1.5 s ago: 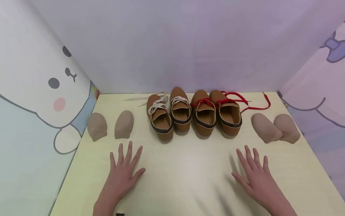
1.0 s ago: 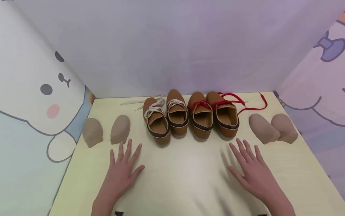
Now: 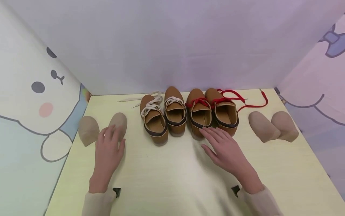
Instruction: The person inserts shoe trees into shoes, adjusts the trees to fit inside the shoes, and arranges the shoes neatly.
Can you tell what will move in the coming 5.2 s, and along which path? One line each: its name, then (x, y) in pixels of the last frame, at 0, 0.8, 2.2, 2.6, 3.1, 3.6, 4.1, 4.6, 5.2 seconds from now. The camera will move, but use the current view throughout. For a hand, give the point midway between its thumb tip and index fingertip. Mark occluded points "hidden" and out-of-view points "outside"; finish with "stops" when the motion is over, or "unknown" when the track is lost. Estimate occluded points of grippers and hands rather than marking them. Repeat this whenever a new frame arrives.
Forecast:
beige shoe tree: (118, 124) (118, 123) (120, 128) (120, 129) (123, 131) (129, 132) (135, 135) (141, 135) (145, 134)
left hand: (119, 136) (120, 134) (119, 141) (119, 142) (120, 143) (125, 146) (132, 147) (137, 145) (141, 141)
right hand: (201, 140) (171, 137) (158, 140) (156, 141) (154, 139) (150, 123) (148, 119) (149, 119) (148, 117)

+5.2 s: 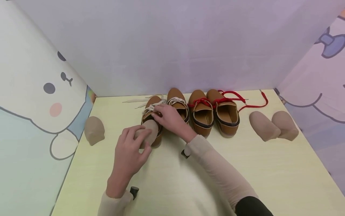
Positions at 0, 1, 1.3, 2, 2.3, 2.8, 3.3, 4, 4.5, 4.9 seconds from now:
beige shoe tree: (150, 131) (153, 127) (154, 125) (154, 124) stops
left hand: (147, 138) (152, 131) (153, 130) (156, 127) (157, 126) (157, 122) (149, 119) stops

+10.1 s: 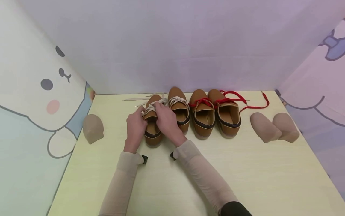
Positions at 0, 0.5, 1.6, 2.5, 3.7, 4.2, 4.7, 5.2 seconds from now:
beige shoe tree: (93, 128) (93, 128) (93, 128) (94, 127) (119, 121) (130, 119) (143, 120) (155, 120)
left hand: (144, 116) (145, 115) (104, 126) (93, 135) (116, 134) (127, 133) (143, 129) (152, 127)
right hand: (156, 111) (154, 113) (182, 108) stops

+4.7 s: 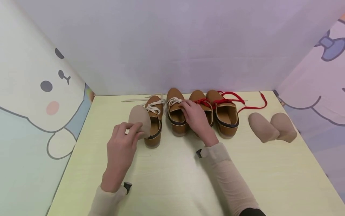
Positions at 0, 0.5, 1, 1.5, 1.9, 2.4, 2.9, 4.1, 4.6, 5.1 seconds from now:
beige shoe tree: (140, 121) (152, 120) (161, 122) (171, 122) (176, 122) (179, 122) (181, 120) (182, 117) (180, 116) (178, 116)
left hand: (141, 130) (150, 128) (161, 128) (172, 128) (176, 127) (179, 121) (182, 117) (182, 112) (180, 112) (170, 108)

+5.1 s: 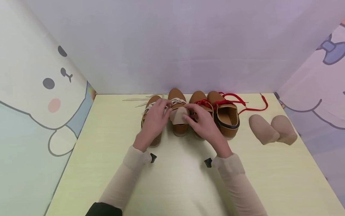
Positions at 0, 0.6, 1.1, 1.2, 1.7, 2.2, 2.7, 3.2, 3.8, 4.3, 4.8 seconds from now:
left hand: (172, 108) (172, 107) (172, 106) (172, 106) (172, 106) (172, 106) (172, 106) (171, 107) (174, 116) stops

